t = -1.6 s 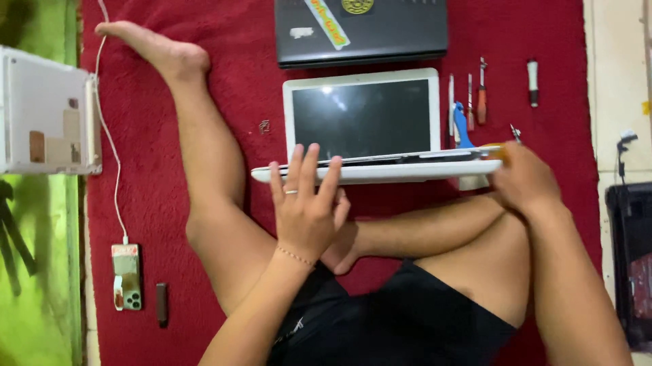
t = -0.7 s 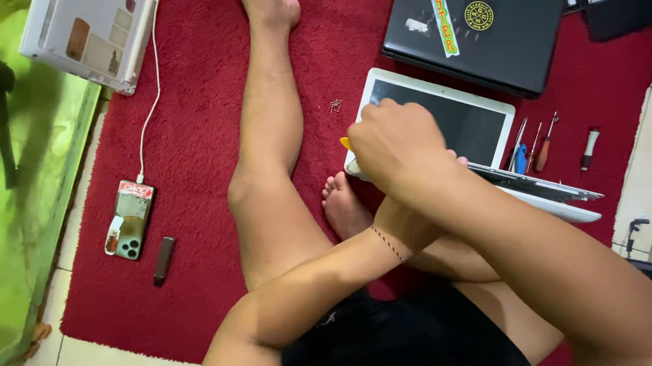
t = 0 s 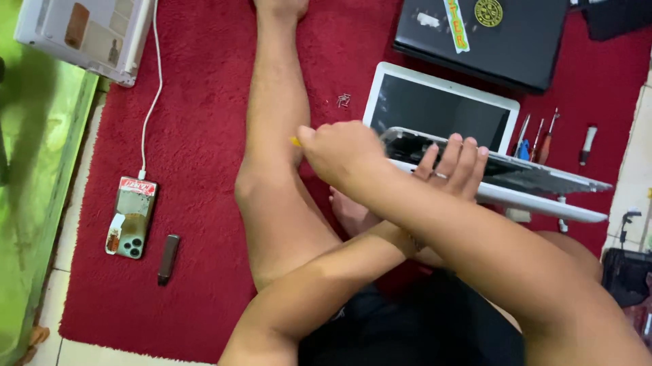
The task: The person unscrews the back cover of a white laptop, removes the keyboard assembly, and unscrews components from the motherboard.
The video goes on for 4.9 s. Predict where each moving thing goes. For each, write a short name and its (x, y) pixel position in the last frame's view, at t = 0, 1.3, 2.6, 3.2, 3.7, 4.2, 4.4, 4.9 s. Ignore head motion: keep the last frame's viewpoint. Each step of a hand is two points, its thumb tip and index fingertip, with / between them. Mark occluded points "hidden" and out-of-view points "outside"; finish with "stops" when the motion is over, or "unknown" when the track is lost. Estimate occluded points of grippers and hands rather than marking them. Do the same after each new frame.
white laptop: (453, 163) (474, 186) (476, 185) (469, 179) (461, 174) stops
white keyboard assembly: (489, 161) (467, 153) (495, 190) (497, 192) (492, 189) (493, 190) (493, 190) (488, 192)
yellow pry pick: (295, 141) (618, 145) (584, 244) stops
left hand: (476, 188)/(485, 152) (439, 245)/(431, 227) (400, 212)/(371, 158) (401, 223)/(370, 170) (403, 229)/(367, 172) (406, 230)/(369, 172) (401, 231)/(369, 172) (387, 232)/(365, 175)
right hand: (322, 143)/(318, 146) (570, 153)/(576, 154) (556, 268)/(553, 266) (457, 238)/(443, 224) (418, 213)/(419, 215) (418, 210)/(426, 218) (420, 213)/(424, 217) (422, 217)/(422, 218)

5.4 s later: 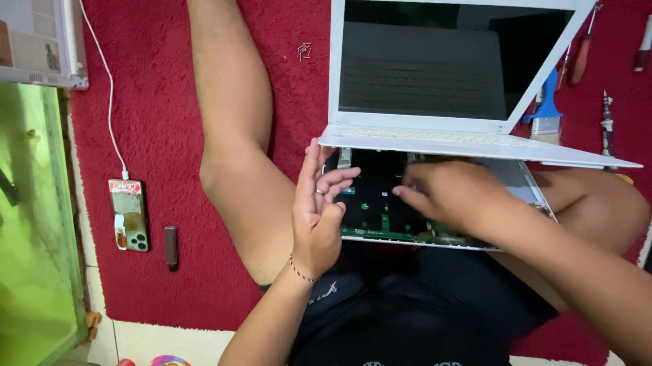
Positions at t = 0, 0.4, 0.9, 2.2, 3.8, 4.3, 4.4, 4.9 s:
white laptop: (423, 130) (424, 129) (428, 130) (431, 129) (440, 133) (460, 98) (457, 82) (441, 67)
white keyboard assembly: (464, 145) (465, 150) (469, 148) (465, 145) hidden hidden hidden (626, 63)
left hand: (340, 206)/(310, 146) (339, 204)/(311, 145) (338, 204)/(312, 147) (336, 204)/(312, 145) (403, 220)/(419, 206) (419, 209)/(426, 177) (415, 193)/(430, 167) (390, 164)/(404, 156)
right hand: (402, 194)/(409, 190) (350, 194)/(361, 200) (339, 194)/(354, 204) (422, 184)/(429, 167) unknown

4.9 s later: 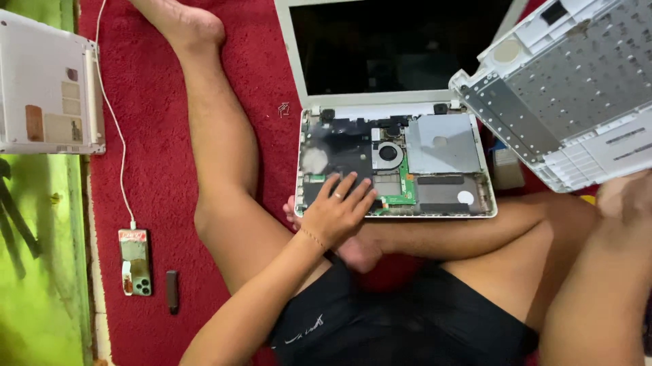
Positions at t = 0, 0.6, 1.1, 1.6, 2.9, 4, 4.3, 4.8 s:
white laptop: (392, 117) (389, 106) stops
white keyboard assembly: (576, 94) (567, 86) (561, 106) (407, 116) (183, 170) (174, 174) stops
black and silver precision screwdriver: (566, 153) (566, 153) (566, 153) (566, 153) (566, 153) (566, 153) (567, 143) (569, 127)
left hand: (364, 199)/(375, 190) (372, 207)/(385, 175) (374, 209)/(382, 179) (275, 231)/(281, 193) (161, 219)/(154, 220) (321, 156)/(304, 131) (321, 154)/(307, 131) (315, 161)/(309, 134)
right hand: (635, 143)/(630, 146) (650, 133)/(648, 101) (624, 162)/(623, 137) (486, 175)/(490, 156) (212, 227)/(230, 181) (507, 139)/(504, 129) (519, 135)/(516, 123) (568, 140)/(573, 143)

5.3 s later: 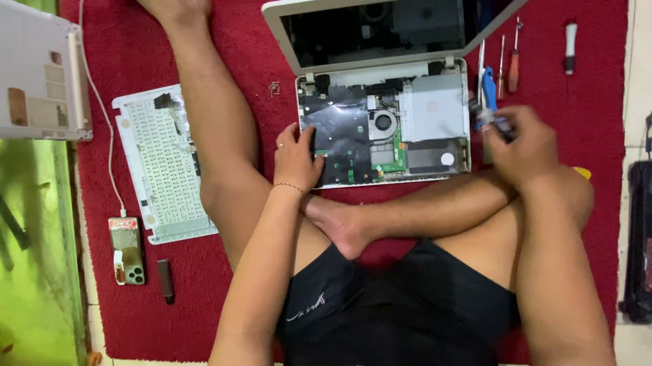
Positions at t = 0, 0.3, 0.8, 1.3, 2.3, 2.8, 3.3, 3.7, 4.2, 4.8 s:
black and silver precision screwdriver: (494, 122) (417, 148) (372, 181) (391, 147) (393, 102) (369, 96) (368, 95) (373, 93) (370, 110) (366, 116)
black insulating sheet: (336, 137) (336, 137) (341, 124) (216, 110) (166, 159) stops
left hand: (320, 157)/(312, 128) (339, 170)/(319, 123) (338, 158)/(328, 130) (230, 141)/(212, 129) (266, 137)/(259, 118) (368, 133)/(359, 105) (365, 131)/(358, 105) (365, 130)/(358, 106) (365, 133)/(356, 112) (365, 132)/(356, 112)
right hand: (492, 126)/(502, 112) (421, 155)/(425, 148) (383, 182)/(379, 172) (394, 154)/(400, 144) (389, 113)/(396, 107) (378, 102)/(373, 91) (381, 103)/(376, 92) (383, 102)/(377, 90) (370, 117)/(369, 106) (374, 125)/(372, 115)

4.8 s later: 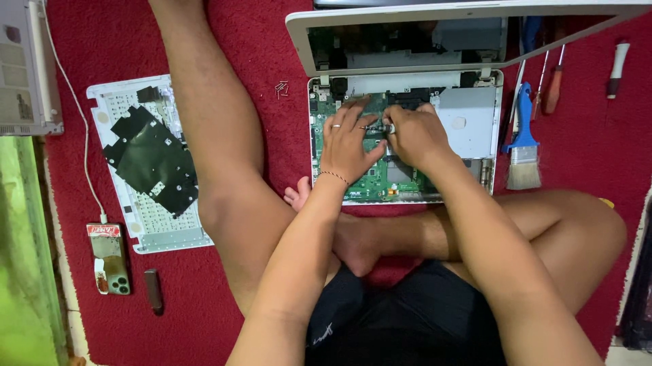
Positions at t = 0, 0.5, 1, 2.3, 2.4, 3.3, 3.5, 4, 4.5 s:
black and silver precision screwdriver: (385, 127) (409, 114) (440, 170) (410, 145) (423, 134) (343, 102) (340, 106) (343, 89) (386, 105)
left hand: (381, 143)/(374, 121) (383, 145)/(377, 121) (378, 157)/(379, 120) (335, 136)/(322, 111) (338, 137)/(326, 114) (333, 136)/(324, 116) (333, 137)/(324, 116) (333, 135)/(325, 114) (326, 133)/(307, 107)
right hand: (391, 134)/(390, 122) (406, 119)/(407, 108) (440, 182)/(440, 157) (411, 148)/(428, 135) (405, 137)/(423, 125) (341, 108)/(342, 97) (343, 112)/(346, 105) (345, 94)/(346, 81) (377, 110)/(381, 102)

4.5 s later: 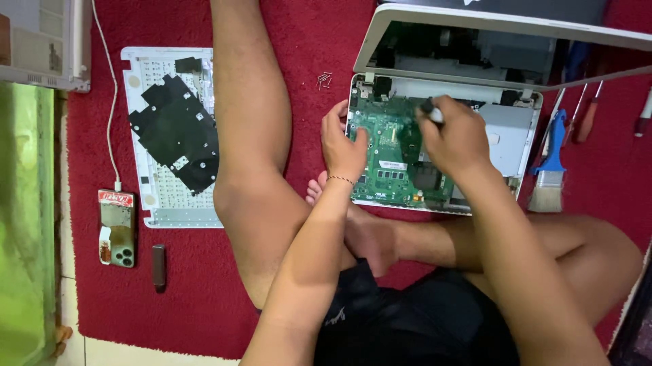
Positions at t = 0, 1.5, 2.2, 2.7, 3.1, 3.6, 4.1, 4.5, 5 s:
black and silver precision screwdriver: (432, 112) (424, 92) (418, 95) (402, 88) (401, 90) (430, 108) (462, 129) (448, 175) (448, 177)
left hand: (361, 131)/(348, 102) (373, 136)/(368, 113) (371, 133)/(368, 110) (371, 137)/(368, 111) (374, 138)/(369, 116) (372, 141)/(365, 119) (379, 133)/(380, 124) (400, 161)/(405, 150) (403, 160)/(406, 154)
right hand: (423, 116)/(426, 109) (421, 94)/(428, 84) (417, 99)/(423, 92) (407, 97)/(410, 86) (404, 90)/(421, 93) (412, 100)/(415, 102) (455, 129)/(452, 121) (461, 183)/(463, 170) (460, 186)/(464, 177)

